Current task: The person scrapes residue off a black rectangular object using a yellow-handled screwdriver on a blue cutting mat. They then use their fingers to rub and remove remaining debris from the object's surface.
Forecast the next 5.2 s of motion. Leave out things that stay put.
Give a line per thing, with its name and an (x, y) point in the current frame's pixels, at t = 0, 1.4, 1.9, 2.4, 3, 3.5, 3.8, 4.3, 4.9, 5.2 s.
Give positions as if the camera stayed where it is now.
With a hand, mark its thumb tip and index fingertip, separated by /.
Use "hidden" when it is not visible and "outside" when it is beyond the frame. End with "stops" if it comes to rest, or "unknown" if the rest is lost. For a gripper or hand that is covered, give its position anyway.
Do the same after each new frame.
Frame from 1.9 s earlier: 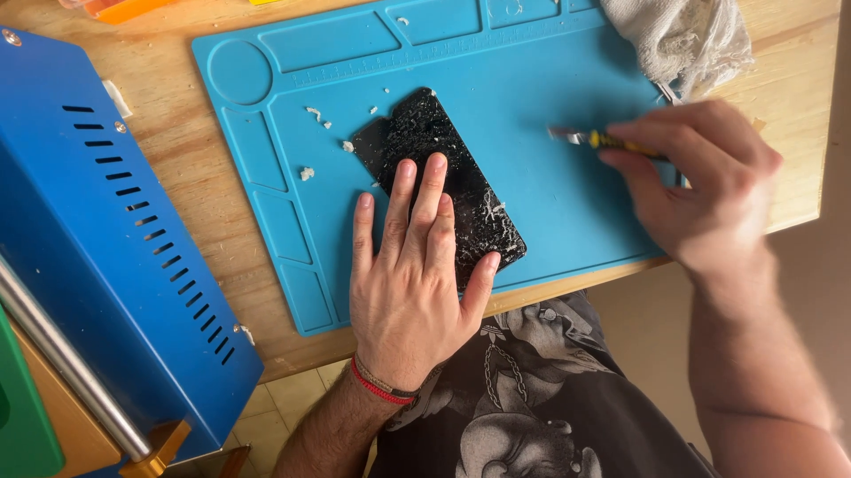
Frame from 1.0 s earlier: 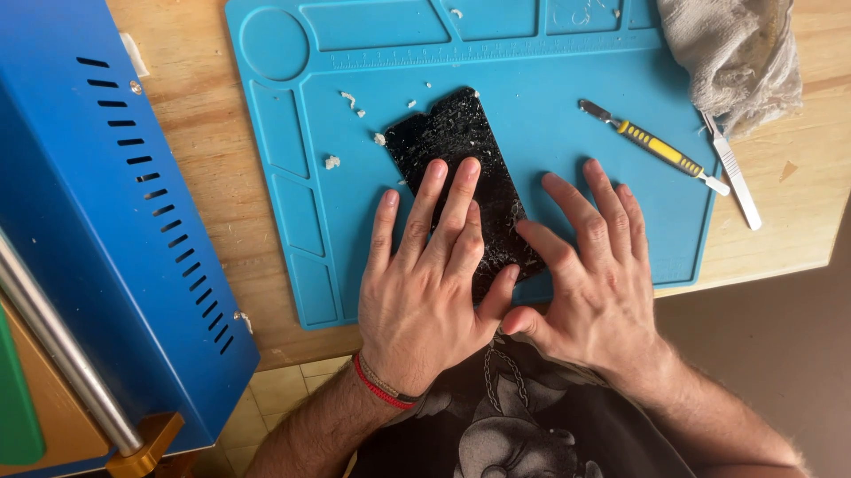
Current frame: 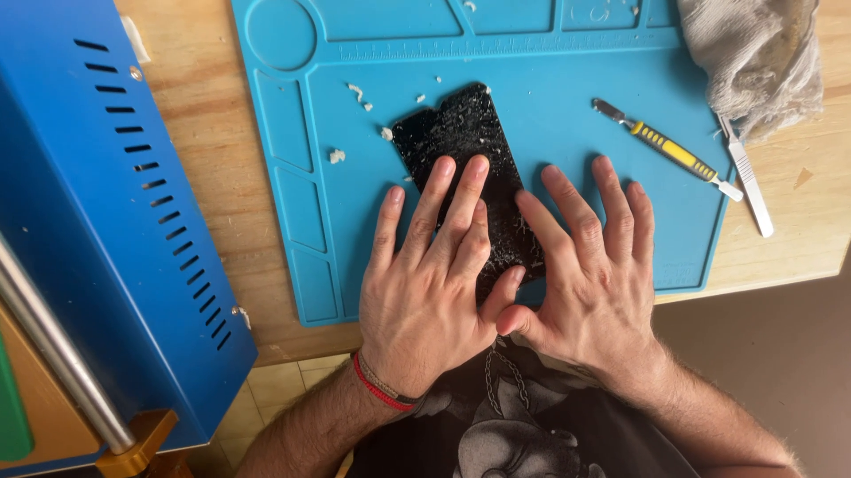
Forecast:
right hand: (498, 325)/(525, 199) (501, 332)/(516, 214) (503, 334)/(539, 236) (496, 330)/(515, 207) (496, 328)/(542, 221) (495, 329)/(512, 217) (496, 329)/(513, 219) (499, 328)/(529, 222) (502, 336)/(540, 236) (501, 338)/(545, 235)

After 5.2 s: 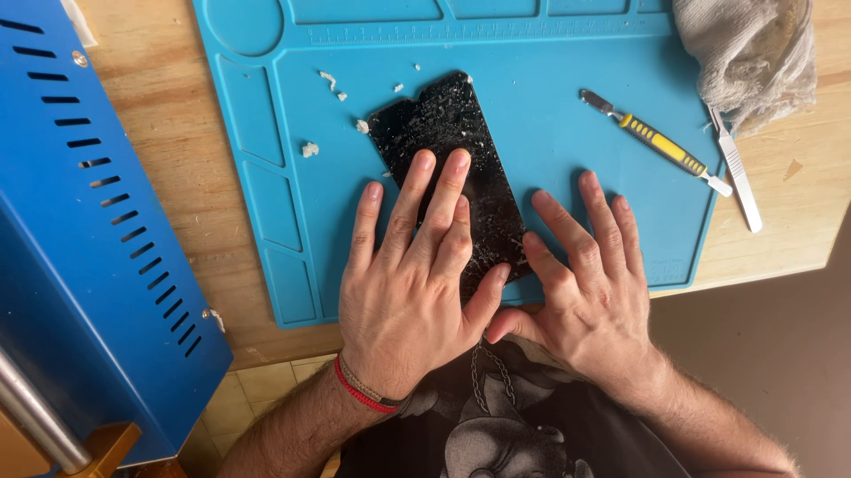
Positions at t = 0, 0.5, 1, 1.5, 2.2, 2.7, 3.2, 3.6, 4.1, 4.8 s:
right hand: (484, 338)/(529, 234) (483, 336)/(519, 221) (493, 367)/(538, 298) (533, 383)/(552, 295) (512, 224)/(545, 209) (533, 231)/(555, 222) (543, 246)/(551, 235) (537, 245)/(551, 234) (570, 244)/(563, 241) (541, 245)/(543, 237)

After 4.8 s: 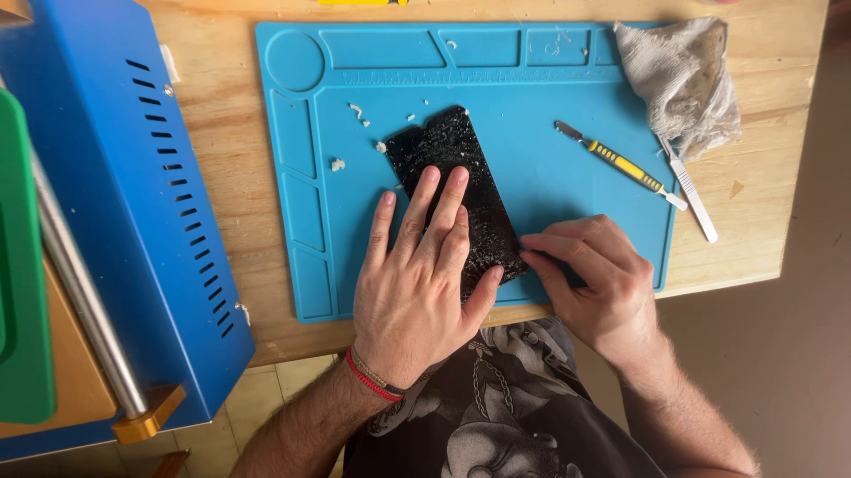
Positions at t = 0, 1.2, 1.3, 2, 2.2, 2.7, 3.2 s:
left hand: (503, 268)/(466, 210) (489, 279)/(463, 226) (495, 274)/(463, 228) (498, 285)/(462, 215) (497, 280)/(466, 220) (493, 281)/(463, 218) (426, 224)/(444, 207)
right hand: (528, 250)/(529, 242) (587, 263)/(588, 265) (616, 246)/(620, 242) (316, 172)/(319, 177) (293, 158)/(300, 180) (383, 118)/(333, 155) (485, 290)/(530, 153)

